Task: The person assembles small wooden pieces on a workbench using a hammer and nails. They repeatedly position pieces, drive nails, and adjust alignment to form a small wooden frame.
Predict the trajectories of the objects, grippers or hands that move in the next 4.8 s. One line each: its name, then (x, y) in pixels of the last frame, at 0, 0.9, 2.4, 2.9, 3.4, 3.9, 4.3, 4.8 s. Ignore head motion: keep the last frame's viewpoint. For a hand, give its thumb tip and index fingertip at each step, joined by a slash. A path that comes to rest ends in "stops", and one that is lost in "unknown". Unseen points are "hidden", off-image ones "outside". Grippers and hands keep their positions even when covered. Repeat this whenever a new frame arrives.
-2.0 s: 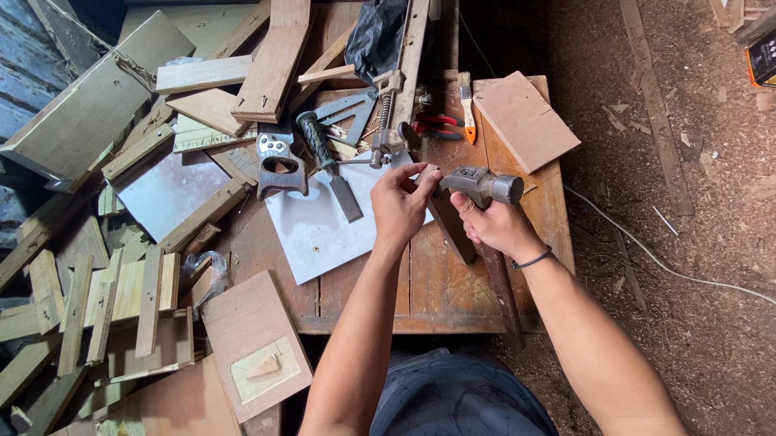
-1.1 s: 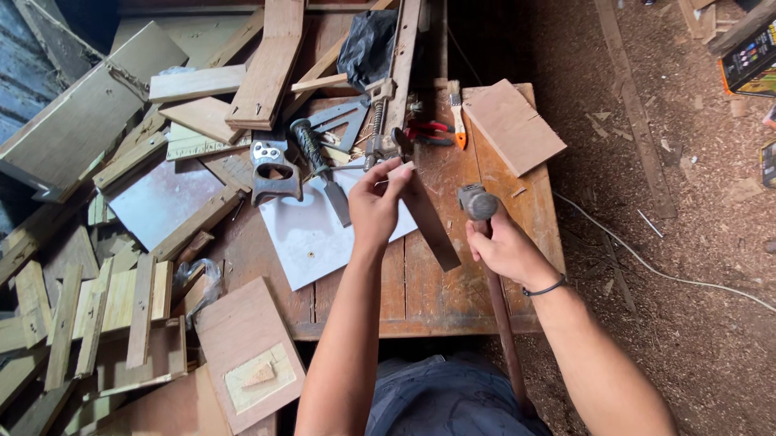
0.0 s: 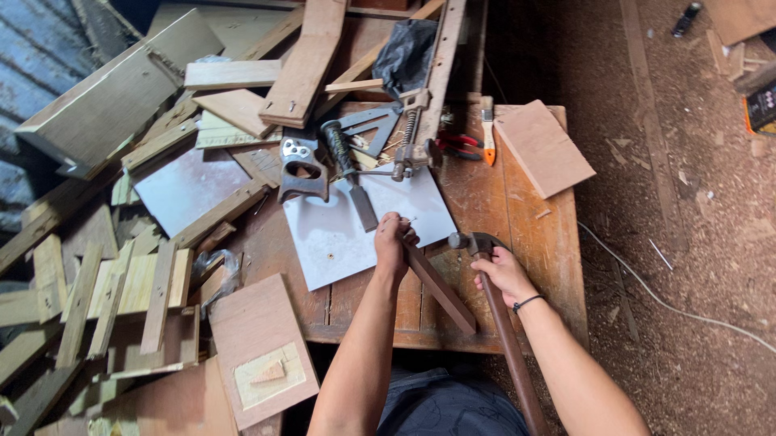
claw hammer with wooden handle: (501, 315) (528, 290) (514, 235) (514, 235) (514, 235) (514, 235) (514, 235) (510, 256)
thin brown wooden strip: (436, 286) (460, 266) (470, 255) (396, 274) (379, 308) (389, 313) stops
small rectangular plywood panel: (544, 149) (544, 149) (546, 144) (468, 254) (446, 270) (449, 276) (450, 278) (504, 284)
left hand: (399, 217)/(396, 222) (460, 192)/(462, 189) (479, 194)/(477, 197) (407, 238)/(399, 230) (390, 250)/(380, 245) (395, 254)/(382, 251) (395, 257)/(382, 256) (395, 260)/(381, 259)
right hand: (474, 263)/(479, 257) (481, 243)/(488, 237) (523, 197)/(577, 157) (482, 310)/(498, 245) (486, 315)/(469, 248) (486, 319)/(469, 251) (485, 322)/(467, 250) (501, 268)/(512, 246)

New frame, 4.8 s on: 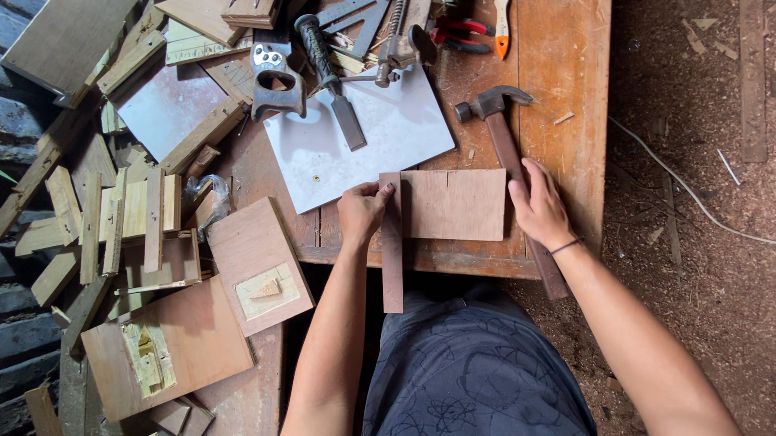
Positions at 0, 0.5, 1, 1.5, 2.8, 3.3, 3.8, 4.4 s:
claw hammer with wooden handle: (515, 172) (505, 173) (532, 152) (587, 204) (547, 238) stops
thin brown wooden strip: (392, 242) (389, 244) (395, 239) (425, 230) (452, 215) stops
left hand: (391, 187)/(379, 186) (382, 190)/(373, 181) (390, 181)/(387, 174) (436, 170)/(421, 156) (467, 168)/(446, 147) (470, 187)/(451, 154) stops
right hand: (511, 185)/(526, 158) (480, 156)/(502, 135) (515, 150)/(525, 138) (564, 178)/(577, 162) (525, 216)/(538, 203) stops

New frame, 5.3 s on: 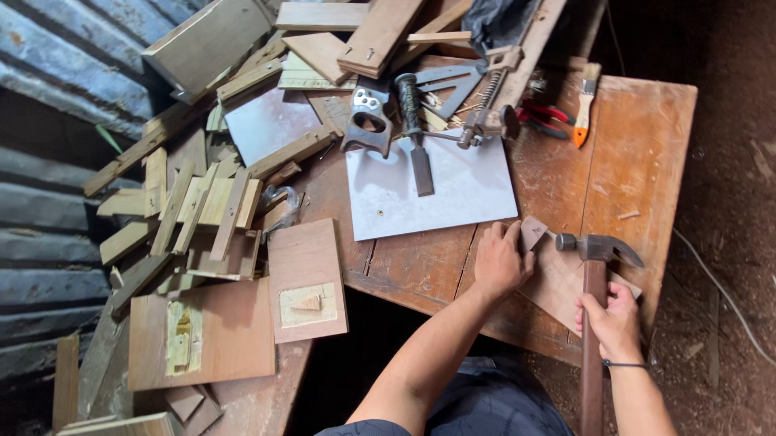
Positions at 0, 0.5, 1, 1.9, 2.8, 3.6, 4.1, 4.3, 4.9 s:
claw hammer with wooden handle: (594, 315) (587, 291) (560, 259) (371, 196) (296, 186) (304, 191) (269, 223) (238, 243) (240, 269)
thin brown wooden strip: (529, 240) (527, 232) (497, 205) (448, 249) stops
crossed wooden slats nailed to a stick: (150, 197) (150, 197) (150, 197) (150, 197) (185, 201) (165, 244) (128, 251) (133, 267) (94, 359)
left hand: (530, 255)/(516, 219) (531, 252)/(509, 218) (496, 216)/(475, 188) (328, 170)/(332, 172) (197, 193)/(175, 182) (176, 226)/(153, 226) (133, 230)/(94, 226) (133, 246)/(95, 245) (60, 350)/(28, 361)
right hand: (580, 295)/(597, 285) (575, 279)/(588, 269) (540, 248)/(553, 228) (350, 187)/(359, 171) (281, 188)/(288, 171) (286, 187)/(291, 169) (244, 217)/(251, 199) (212, 243)/(216, 223) (206, 272)/(207, 250)

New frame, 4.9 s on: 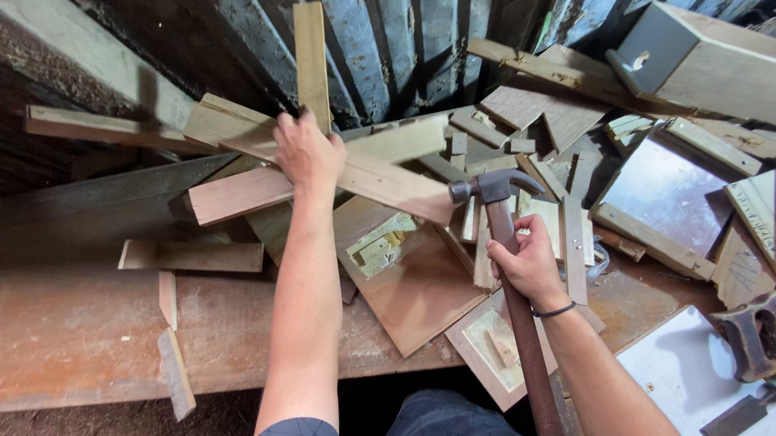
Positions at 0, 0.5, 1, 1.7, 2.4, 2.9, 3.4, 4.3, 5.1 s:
claw hammer with wooden handle: (515, 285) (562, 298) (625, 302) outside outside outside outside outside outside
crossed wooden slats nailed to a stick: (327, 163) (376, 184) (439, 109) (641, 260) outside outside outside outside outside
left hand: (331, 139)/(308, 117) (372, 160)/(342, 129) (424, 87)/(437, 101) (623, 236)/(639, 256) (770, 410)/outside outside outside outside outside
right hand: (488, 244)/(511, 230) (538, 269)/(562, 251) (611, 273)/(642, 261) outside outside outside outside outside outside

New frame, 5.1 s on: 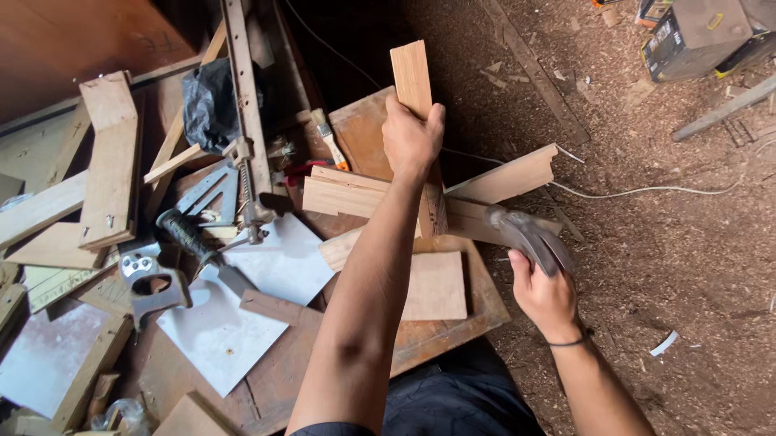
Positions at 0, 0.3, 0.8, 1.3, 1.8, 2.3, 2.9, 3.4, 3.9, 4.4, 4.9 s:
claw hammer with wooden handle: (540, 260) (478, 224) (455, 211) (461, 218) (462, 219) (441, 224) (439, 228) (443, 245) (418, 254) (408, 212) (412, 206)
crossed wooden slats nailed to a stick: (430, 203) (421, 186) (385, 174) (372, 177) (358, 165) (348, 191) (355, 185) (344, 202) (313, 176) (314, 163) (323, 162)
left hand: (438, 104)/(403, 100) (429, 92)/(398, 90) (366, 76)/(336, 80) (344, 66)/(308, 67) (317, 69)/(283, 76) (294, 83)/(270, 91) (274, 89)/(254, 96) (253, 114)/(266, 126) (201, 125)/(203, 138) (193, 149)/(210, 153) (210, 155)/(228, 159)
right hand: (513, 251)/(520, 231) (462, 227)/(470, 228) (436, 216)/(443, 215) (434, 200)/(443, 179) (433, 225)/(438, 205) (411, 211)/(420, 214) (417, 219)/(421, 205) (427, 246)/(424, 233) (415, 262)/(410, 247) (360, 226)/(356, 199) (382, 222)/(386, 208)

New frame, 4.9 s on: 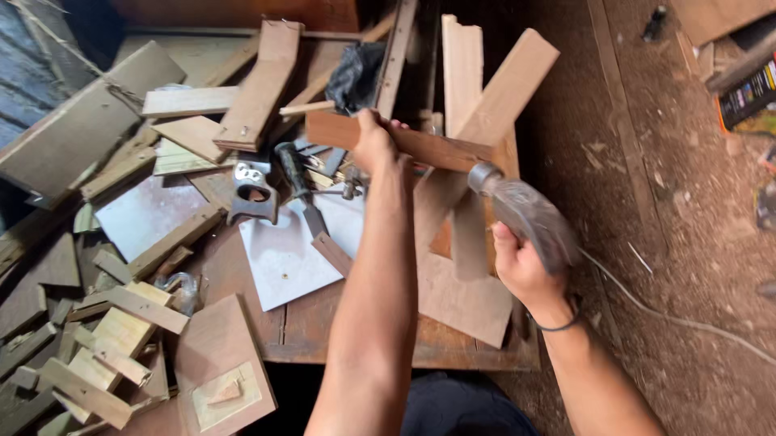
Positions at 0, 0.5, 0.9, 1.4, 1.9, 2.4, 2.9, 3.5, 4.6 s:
claw hammer with wooden handle: (531, 228) (520, 222) (550, 255) (544, 256) (580, 205) (608, 205) (583, 245) (534, 209) (534, 262)
crossed wooden slats nailed to a stick: (455, 157) (469, 153) (467, 146) (466, 152) (457, 159) (449, 146) (447, 159) (467, 160) (417, 161)
left hand: (371, 108)/(381, 118) (379, 112)/(386, 118) (377, 98)/(388, 108) (376, 101)/(385, 113) (363, 101)/(369, 113) (353, 80)/(363, 83) (367, 93)/(376, 98) (371, 90)/(382, 96) (402, 111)/(401, 121)
right hand: (497, 228)/(503, 219) (492, 224)/(494, 208) (529, 255)/(523, 231) (520, 255)/(518, 225) (566, 216)/(540, 231) (586, 222)/(578, 215) (566, 253)/(551, 250) (518, 203)/(523, 194) (530, 226)/(511, 243)

